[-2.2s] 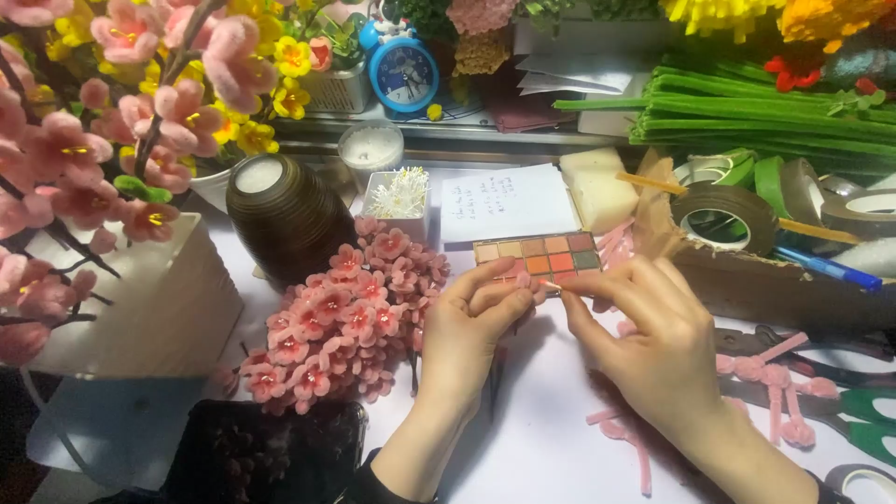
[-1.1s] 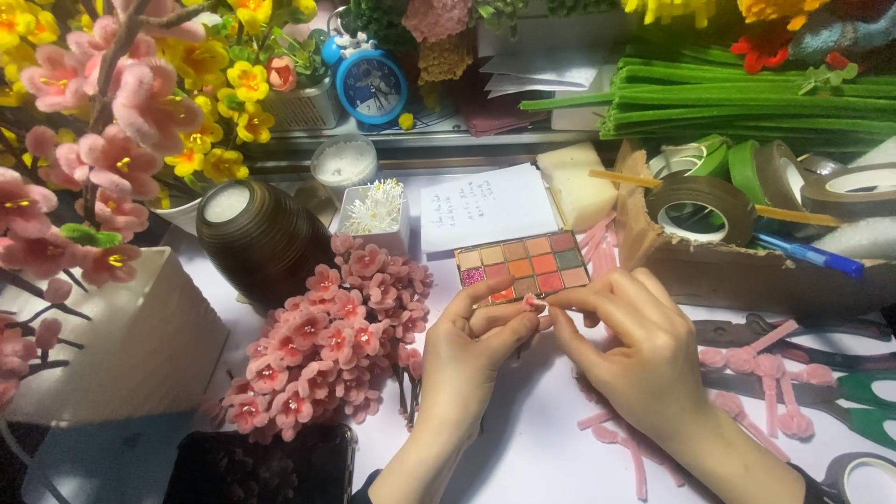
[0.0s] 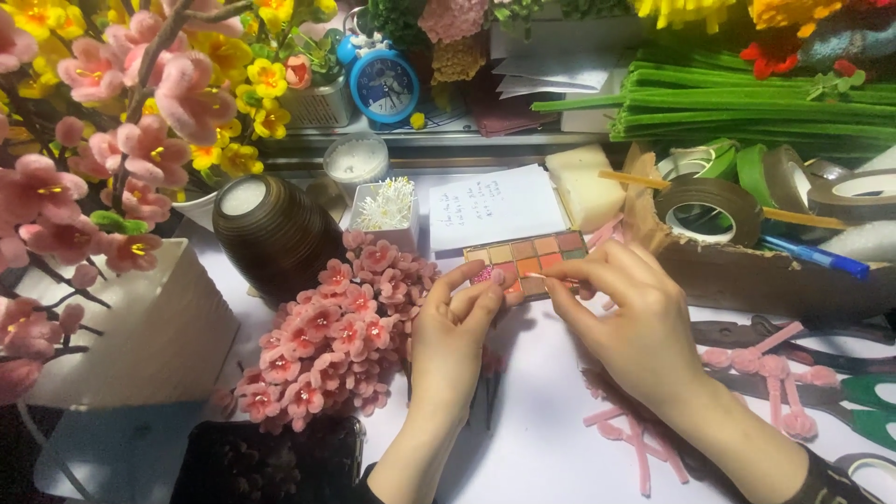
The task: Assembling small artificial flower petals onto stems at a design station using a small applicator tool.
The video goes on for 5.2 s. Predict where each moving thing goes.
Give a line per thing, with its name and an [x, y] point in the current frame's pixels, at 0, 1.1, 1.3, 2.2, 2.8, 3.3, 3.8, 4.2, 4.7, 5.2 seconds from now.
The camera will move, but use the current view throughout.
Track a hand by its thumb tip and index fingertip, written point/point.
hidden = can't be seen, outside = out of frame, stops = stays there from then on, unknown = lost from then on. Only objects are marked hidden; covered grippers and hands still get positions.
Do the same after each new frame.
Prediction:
cotton swab with pink tip: [538, 276] [567, 289] [566, 291] [578, 282] [555, 304] [506, 303] [526, 317] stops
pink bud on a brown stem: [498, 279] [543, 299] [545, 300] [541, 300] [443, 358] [437, 359] [441, 357] hidden hidden hidden
strip of brown floral tape: hidden [623, 402] [623, 402] [623, 402] [623, 402] [623, 402] [623, 402] [623, 402] [623, 402] [607, 381]
left hand: [496, 284]/[486, 268] [540, 308]/[522, 276] [544, 308]/[520, 278] [539, 306]/[524, 276] [451, 377]/[424, 334] [434, 374]/[425, 350] [428, 383]/[439, 356] [590, 371]/[594, 343] [588, 341]/[583, 328] [601, 310]/[599, 306]
right hand: [553, 278]/[553, 279] [572, 296]/[573, 297] [580, 290]/[579, 294] [593, 285]/[588, 287] [571, 310]/[572, 309] [527, 311]/[535, 341] [573, 316]/[587, 336] [665, 424]/[666, 397] [681, 345]/[672, 348] [611, 373]/[618, 373]

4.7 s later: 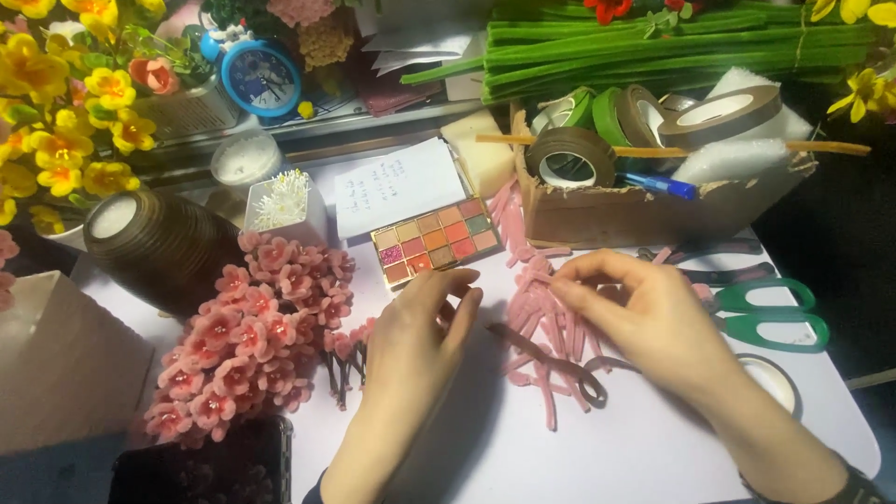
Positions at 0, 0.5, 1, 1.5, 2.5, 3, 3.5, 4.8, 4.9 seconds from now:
pink chenille bud on a wire stem: hidden hidden hidden [549, 311] [560, 280] [558, 281] [567, 281] stops
strip of brown floral tape: [557, 365] [508, 331] [618, 343] stops
left hand: [476, 297]/[475, 285] [489, 266]/[490, 263] [519, 283]/[516, 283] [562, 317]/[526, 310] [550, 292]/[559, 291] [558, 302]/[563, 291] [555, 289]/[572, 300] [555, 295]/[558, 298] [555, 299]/[564, 303]
right hand: [557, 285]/[554, 290] [505, 323]/[512, 321] [588, 291]/[582, 285] [596, 285]/[584, 275] [571, 286]/[566, 278] [562, 303]/[570, 285] [571, 305]/[584, 288] [578, 295]/[578, 289] [578, 296]/[576, 288]

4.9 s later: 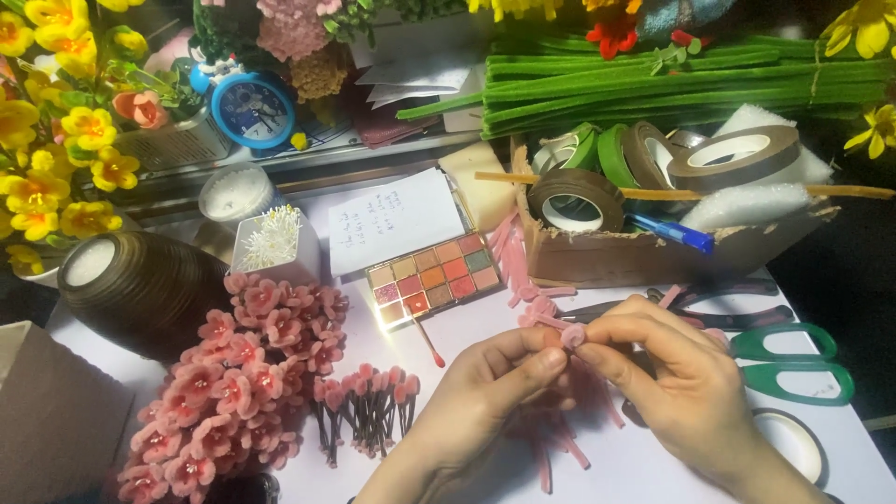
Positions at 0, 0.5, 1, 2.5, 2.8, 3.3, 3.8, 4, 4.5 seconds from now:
pink chenille bud on a wire stem: [573, 336] [580, 342] [573, 331] [560, 361] [561, 340] [562, 345] [549, 320] [539, 316] [532, 307]
left hand: [560, 356]/[570, 358] [569, 360]/[562, 360] [551, 346]/[558, 351] [562, 382]/[569, 375] [557, 352]/[558, 355] [568, 367]/[556, 355] [542, 335]/[552, 332] [527, 328]/[541, 318] [525, 318]/[543, 318]
right hand: [586, 353]/[583, 343] [584, 356]/[587, 356] [579, 357]/[573, 340] [586, 380]/[579, 373] [581, 366]/[573, 359] [581, 363]/[574, 355] [566, 354]/[567, 337] [553, 341]/[542, 325] [545, 336]/[535, 326]

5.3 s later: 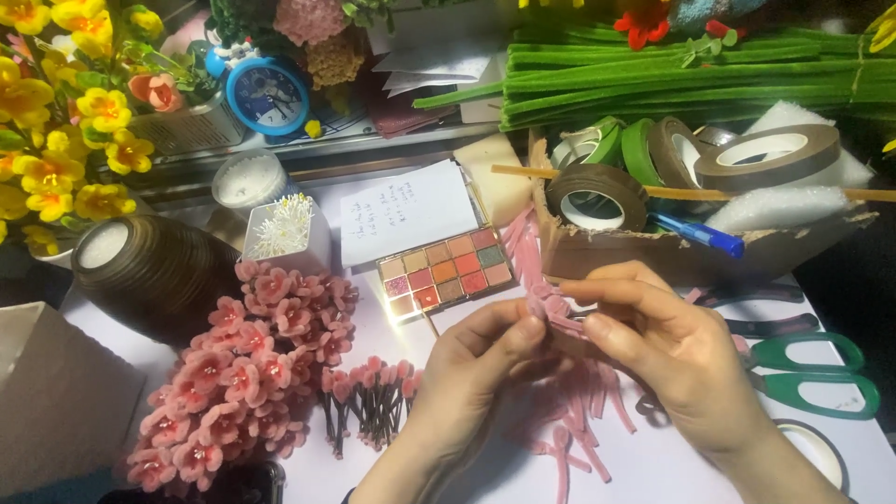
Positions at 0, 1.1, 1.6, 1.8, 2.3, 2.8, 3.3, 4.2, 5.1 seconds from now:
pink chenille bud on a wire stem: [554, 311] [567, 326] [562, 313] [564, 324] [551, 328] [561, 323] [590, 341] [596, 339] [601, 341]
left hand: [537, 321]/[550, 318] [560, 343]/[557, 337] [550, 329]/[561, 328] [567, 348]/[558, 333] [556, 349]/[537, 334] [551, 329]/[555, 327] [575, 374]/[537, 332] [571, 376]/[543, 317] [567, 371]/[548, 327]
right hand: [593, 327]/[564, 295] [581, 357]/[572, 302] [573, 339]/[581, 340] [583, 346]/[579, 331] [579, 352]/[577, 337] [576, 353]/[595, 310] [586, 353]/[592, 383] [580, 350]/[583, 364] [579, 356]/[595, 371]

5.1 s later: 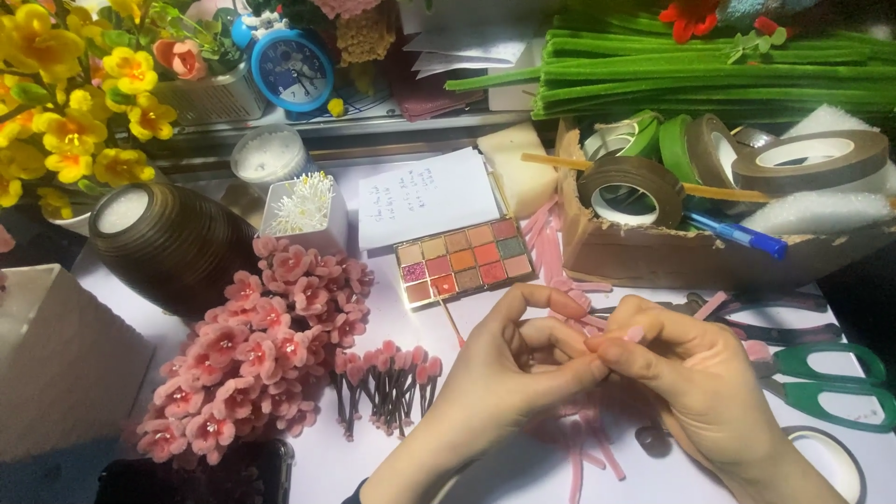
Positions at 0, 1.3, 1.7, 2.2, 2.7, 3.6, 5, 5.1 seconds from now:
pink chenille bud on a wire stem: [631, 335] [633, 328] [643, 327] [644, 328] [592, 333] [578, 283] [639, 330] [644, 335]
left hand: [598, 363]/[577, 318] [607, 358]/[602, 360] [612, 366]/[610, 365] [618, 368]/[606, 365] [548, 305]/[540, 304] [576, 327]/[573, 330] [601, 345]/[585, 342] [599, 346]/[587, 341]
right hand: [606, 349]/[622, 366] [618, 348]/[580, 323] [614, 339]/[633, 353] [614, 343]/[644, 354] [603, 349]/[598, 285] [615, 339]/[577, 294] [610, 341]/[605, 334] [612, 345]/[611, 340]

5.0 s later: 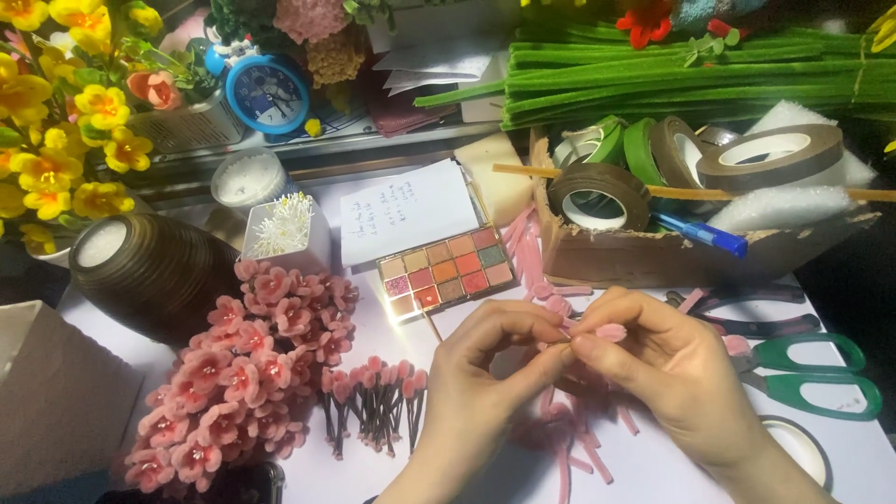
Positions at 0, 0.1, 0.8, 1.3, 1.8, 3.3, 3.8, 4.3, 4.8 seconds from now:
cotton swab with pink tip: [430, 321] [430, 321] [430, 321] [430, 321] [430, 321] [430, 321] [430, 321] [419, 321] [426, 298]
pink chenille bud on a wire stem: [609, 333] [614, 337] [567, 319] [557, 329] [551, 331] [521, 388] [526, 414] [372, 331] [369, 278]
strip of brown floral tape: [615, 420] [615, 420] [615, 420] hidden hidden [516, 470] [500, 478] [362, 433] [363, 441]
left hand: [570, 351]/[555, 349] [570, 352]/[559, 347] [564, 349]/[545, 348] [550, 339]/[534, 349] [543, 341]/[545, 335] [516, 460]/[523, 469] [515, 477]/[518, 474] [395, 370]/[413, 380] [383, 308]/[396, 313]
right hand: [584, 345]/[579, 338] [585, 349]/[584, 344] [563, 380]/[575, 312] [570, 345]/[559, 344] [566, 345]/[572, 343] [511, 421]/[553, 445] [498, 435]/[560, 453] [413, 342]/[440, 325] [432, 299]/[436, 298]

